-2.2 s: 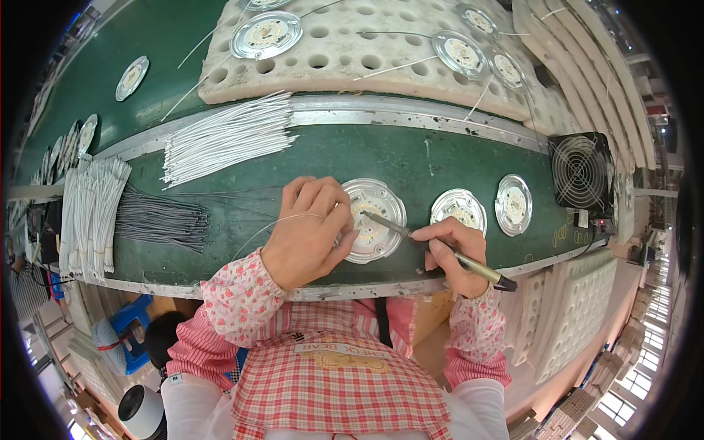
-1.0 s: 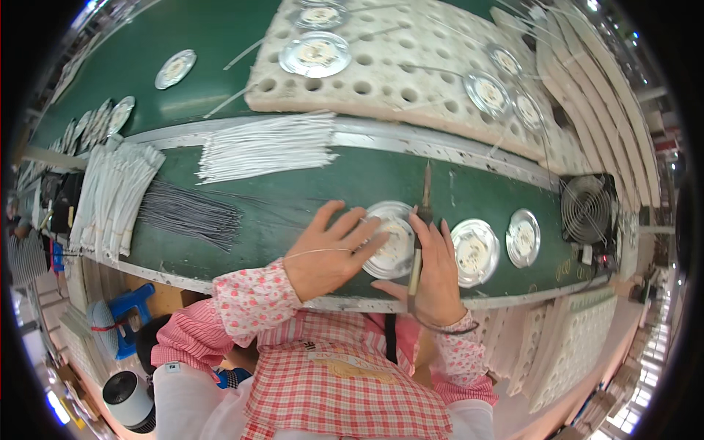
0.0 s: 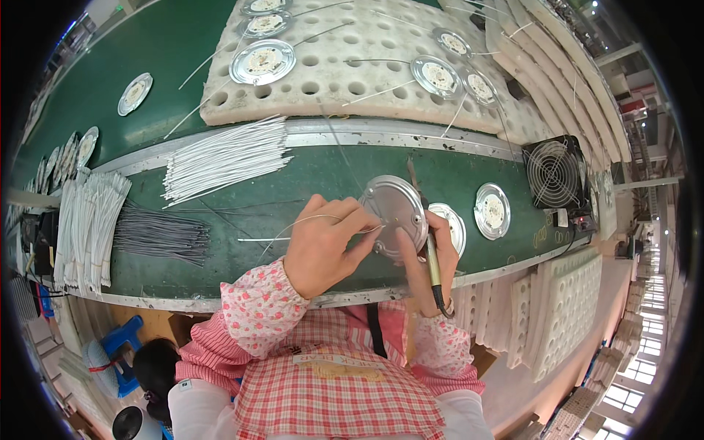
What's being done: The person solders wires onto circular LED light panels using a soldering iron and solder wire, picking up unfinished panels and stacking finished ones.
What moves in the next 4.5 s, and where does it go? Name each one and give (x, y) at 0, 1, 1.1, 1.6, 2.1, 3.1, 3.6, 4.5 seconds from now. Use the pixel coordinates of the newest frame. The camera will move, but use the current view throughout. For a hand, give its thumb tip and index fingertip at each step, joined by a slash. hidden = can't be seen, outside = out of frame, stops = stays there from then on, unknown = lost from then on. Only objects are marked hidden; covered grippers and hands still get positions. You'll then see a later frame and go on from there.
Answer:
soldering iron: (427, 233) (406, 219) (416, 215) (403, 217) (390, 216) (420, 272) (421, 247) (404, 217)
thin solder wire: (303, 220) (294, 204) (296, 205) (286, 220) (277, 213) (285, 233) (292, 222) hidden
round LED panel: (394, 217) (382, 239) (388, 236) (384, 240) (357, 234) (355, 227) (356, 224) (366, 221)
white lead wire: (275, 239) hidden hidden (262, 262) (258, 254) (250, 241) (249, 242) (282, 237)
gray lead wire: (339, 148) (423, 157) (430, 151) hidden hidden (404, 211) (407, 204) hidden
left hand: (372, 233)/(371, 228) (351, 228)/(356, 222) (355, 230)/(359, 224) (362, 244)/(368, 231) (362, 235)/(345, 227) (338, 234)/(339, 226) (337, 227)/(339, 217) (268, 131)/(274, 119)
right hand: (399, 234)/(416, 214) (369, 282)/(392, 200) (365, 284)/(398, 197) (378, 304)/(392, 194) (330, 264)/(378, 200) (406, 267)/(395, 254) (421, 235)/(401, 231) (366, 263)/(398, 196)

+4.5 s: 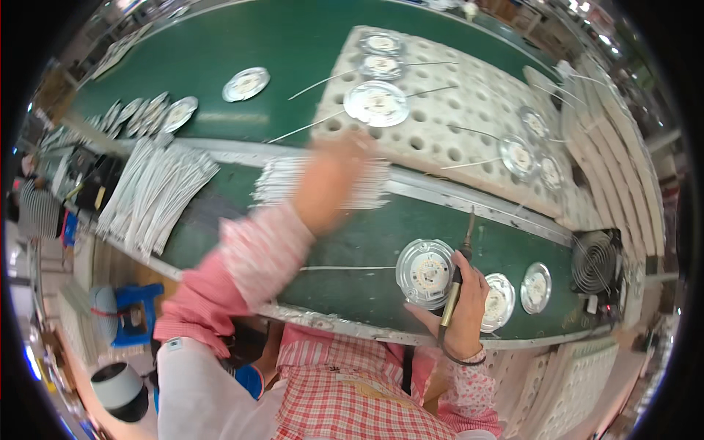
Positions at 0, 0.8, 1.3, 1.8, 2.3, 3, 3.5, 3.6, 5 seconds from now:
soldering iron: (459, 275) (494, 113) (562, 187) (458, 339) (419, 252) (472, 285) (466, 286) (463, 279) (464, 317)
thin solder wire: hidden hidden (345, 250) (335, 308) (294, 277) (354, 261) (356, 260) (356, 261) (337, 254)
round LED panel: (427, 273) (480, 103) (494, 105) stops
round LED panel: (245, 84) (192, 107) (418, 246) (408, 267) (405, 265) (439, 299) (440, 300) (431, 295) (415, 273)
gray lead wire: hidden hidden hidden hidden hidden (335, 253) (337, 253) (337, 254) (318, 230)
left hand: (358, 171)/(365, 161) (173, 102)/(170, 99) (415, 275)/(430, 265) (406, 348)/(408, 342) (338, 299)/(345, 291) (413, 303)/(423, 294) (415, 301)/(426, 291) (412, 298)/(421, 289) (393, 286)/(392, 282)
right hand: (415, 308)/(459, 257) (471, 117)/(495, 98) (549, 177)/(558, 162) (433, 350)/(441, 345) (377, 291)/(421, 229) (410, 344)/(474, 266) (435, 342)/(463, 260) (403, 338)/(458, 263) (451, 311)/(445, 301)

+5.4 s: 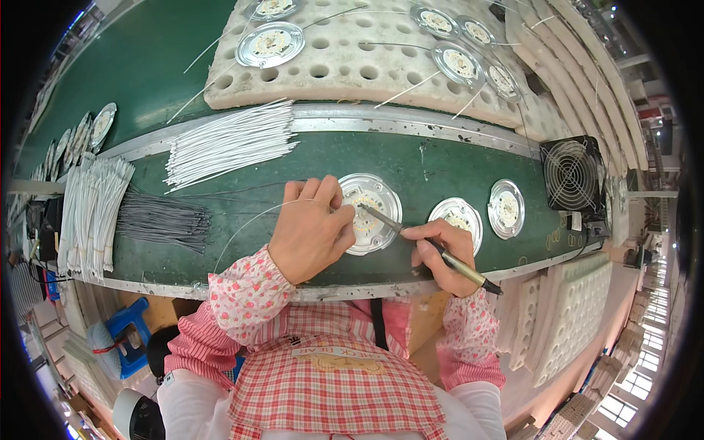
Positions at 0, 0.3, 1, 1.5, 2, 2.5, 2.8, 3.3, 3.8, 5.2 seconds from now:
soldering iron: (433, 246) (438, 234) (433, 249) (395, 221) (441, 257) (443, 219) (409, 225) (409, 196) (409, 222) (411, 284)
thin solder wire: (269, 209) (273, 205) (262, 227) (272, 222) (284, 216) (296, 210) (291, 205) (285, 197) (273, 194) (260, 231)
round LED panel: (365, 213) (366, 213) (367, 213) (366, 222) (413, 239) (406, 213) (393, 226) (371, 209) (354, 221) (358, 221)
white lead wire: hidden hidden hidden hidden (231, 146) (293, 210) (277, 218) (260, 241) (257, 185) (259, 184)
gray lead wire: (244, 190) (248, 213) (245, 214) hidden hidden hidden hidden hidden hidden hidden
left hand: (342, 228)/(341, 223) (346, 227)/(343, 223) (327, 229)/(354, 209) (331, 213)/(338, 192) (272, 129)/(270, 121) (385, 223)/(392, 214) (367, 229)/(376, 218) (357, 212)/(355, 209) (332, 199)/(326, 187) (319, 232)/(351, 211)
right hand: (420, 245)/(407, 236) (427, 227)/(413, 222) (422, 241)/(410, 234) (358, 261)/(382, 205) (413, 258)/(427, 234) (419, 218)/(435, 196) (360, 255)/(394, 208) (344, 243)/(406, 172) (378, 235)/(398, 217) (408, 277)/(395, 262)

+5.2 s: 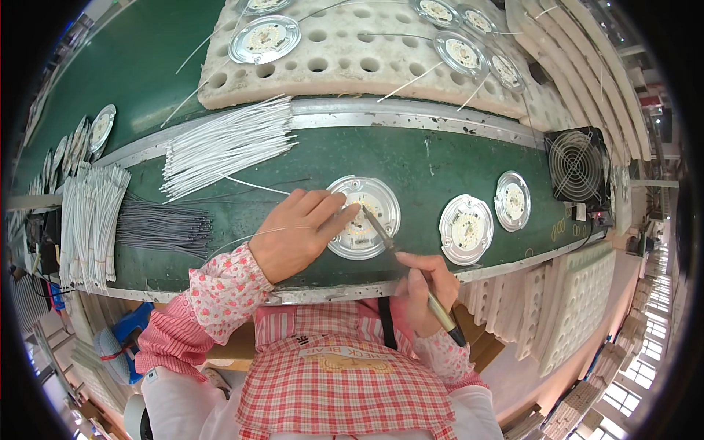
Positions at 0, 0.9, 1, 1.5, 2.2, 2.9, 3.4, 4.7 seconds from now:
soldering iron: (418, 279) (494, 137) (492, 125) outside (467, 19) (496, 210) hidden (442, 263)
thin solder wire: (262, 233) hidden hidden hidden hidden hidden hidden (314, 280)
round LED panel: (362, 218) (449, 111) (444, 94) (435, 1) (466, 4) outside stops
round LED panel: hidden hidden hidden hidden hidden (350, 230) hidden (368, 226)
stack of LED panels: (95, 132) (95, 132) (95, 132) (78, 152) (71, 139) (359, 149) (479, 183) (476, 166)
white lead wire: (259, 186) (331, 133) (337, 124) (377, 31) outside outside outside hidden
left hand: (322, 231)/(355, 208) (124, 134)/(92, 130) (115, 142)/(88, 138) (83, 157)/(70, 140) (79, 151)/(74, 138) (306, 214)/(349, 178) (436, 211)/(442, 184) (381, 286)/(379, 276)
right hand: (415, 273)/(401, 258) (447, 161)/(496, 94) (445, 144)/(491, 78) (425, 6)/outside (440, 21)/(464, 4) (468, 226)/(498, 195) (632, 370)/(638, 356) (416, 273)/(423, 251)

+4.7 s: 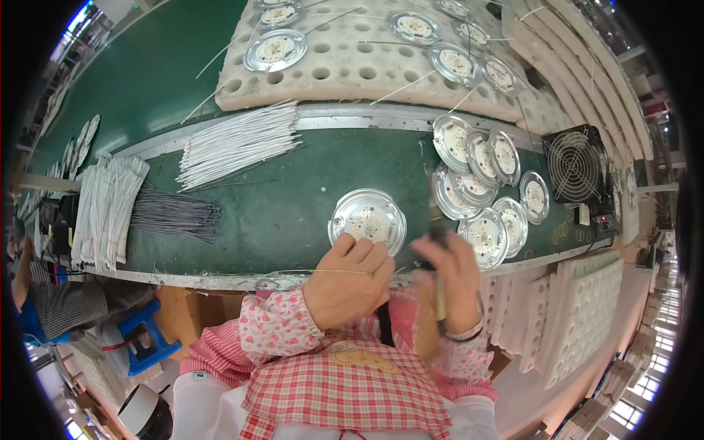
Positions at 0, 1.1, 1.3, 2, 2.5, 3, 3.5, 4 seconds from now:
soldering iron: (438, 258) (387, 207) (391, 204) (421, 217) (413, 226) (385, 237) (442, 245) (427, 259)
thin solder wire: (313, 271) (220, 186) (230, 186) (275, 197) (274, 205) (247, 211) (226, 216) (259, 206)
round LED panel: (367, 222) (364, 216) (367, 211) (399, 228) (392, 239) (369, 220) (350, 212) (362, 216)
gray lead wire: hidden (216, 196) (216, 199) (259, 198) hidden hidden hidden (255, 214)
left hand: (379, 281)/(376, 270) (289, 188)/(286, 181) (295, 193)/(294, 186) (368, 227)/(373, 214) (364, 239)/(371, 226) (372, 223)/(361, 215) (316, 212)/(306, 215) (342, 231)/(330, 235)
right hand: (413, 269)/(418, 245) (342, 257)/(373, 187) (346, 247)/(382, 182) (402, 276)/(412, 188) (381, 296)/(403, 197) (342, 256)/(384, 196) (431, 234)/(429, 212) (412, 254)/(400, 243)

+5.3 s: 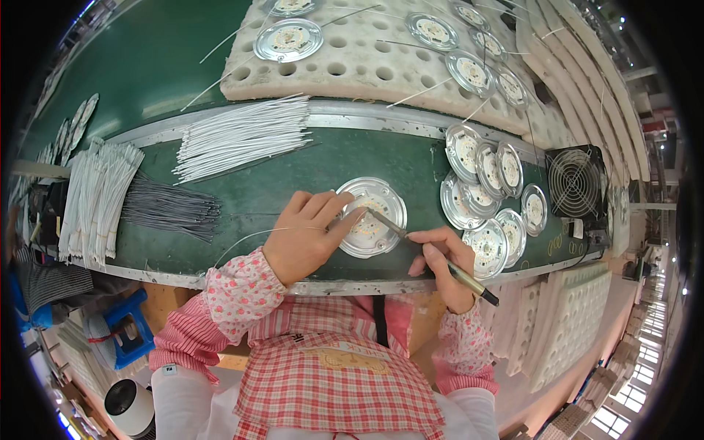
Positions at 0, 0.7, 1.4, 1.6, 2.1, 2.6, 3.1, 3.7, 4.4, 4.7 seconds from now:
soldering iron: (435, 253) (416, 250) (436, 232) (433, 231) (413, 246) (410, 205) (407, 228) (428, 270) (434, 247) (402, 210)
thin solder wire: (259, 232) (277, 218) (299, 201) (295, 208) (289, 206) (285, 201) (269, 204) (272, 210) (261, 233) (261, 221)
round LED panel: (368, 217) (385, 260) (401, 211) (399, 214) (387, 234) (375, 220) (363, 221) (365, 221) (364, 217) (364, 214)
white lead wire: hidden (256, 138) (286, 204) (284, 205) (274, 211) (257, 242) (251, 213) stops
gray lead wire: hidden hidden (315, 160) (312, 160) hidden hidden hidden (419, 196) (421, 193) hidden
left hand: (331, 231)/(362, 211) (310, 142)/(309, 132) (383, 220)/(383, 215) (381, 223)/(386, 216) (364, 233)/(374, 222) (358, 213)/(357, 213) (345, 226)/(342, 226) (351, 229)/(341, 229) (333, 235)/(358, 211) (335, 231)/(359, 207)
right hand: (425, 248)/(412, 241) (401, 282)/(408, 259) (409, 229)/(423, 208) (405, 233)/(422, 211) (360, 279)/(397, 221) (347, 263)/(403, 177) (373, 246)/(397, 214) (414, 268)/(404, 253) (436, 237)/(416, 235) (364, 248)/(396, 190)

